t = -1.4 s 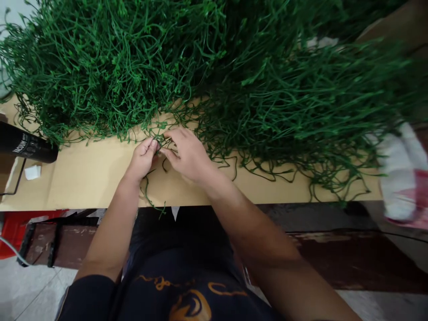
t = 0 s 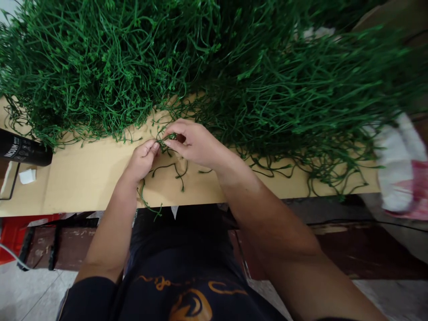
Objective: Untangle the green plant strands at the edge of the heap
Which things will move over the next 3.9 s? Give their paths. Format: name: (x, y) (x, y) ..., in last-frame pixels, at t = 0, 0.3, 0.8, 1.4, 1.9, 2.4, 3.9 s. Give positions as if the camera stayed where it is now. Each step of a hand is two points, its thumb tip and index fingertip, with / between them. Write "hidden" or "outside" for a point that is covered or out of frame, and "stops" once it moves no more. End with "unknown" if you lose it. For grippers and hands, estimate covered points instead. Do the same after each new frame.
small tangle of green plant strands: (160, 144) (161, 146) (159, 147) (149, 139) (149, 138) (141, 138) (143, 143)
thin green plant strand: (169, 138) (177, 140) (175, 144) hidden hidden hidden hidden
thin green plant strand: hidden hidden hidden hidden (156, 131) (253, 119) hidden
left hand: (162, 142)/(156, 155) (162, 139)/(157, 153) (163, 136)/(154, 150) (147, 131)/(143, 146) (148, 132)/(144, 147) (139, 125)/(137, 141) (145, 125)/(145, 139)
right hand: (168, 142)/(163, 140) (172, 141)/(177, 140) (178, 148)/(187, 157) (239, 94)/(259, 63) (158, 132)/(159, 139) (255, 104)/(253, 130) (214, 130)/(212, 146)

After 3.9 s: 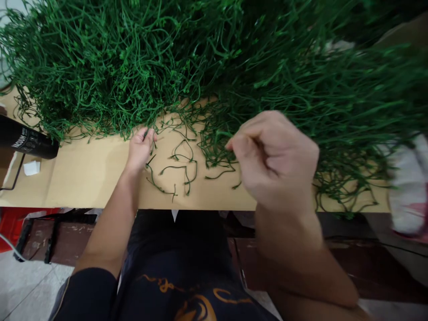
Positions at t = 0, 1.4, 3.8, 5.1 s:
small tangle of green plant strands: (150, 143) (151, 151) hidden hidden
right hand: (230, 136)/(225, 152) (275, 105)/(265, 116) (223, 162)/(215, 149) (191, 84)/(185, 90)

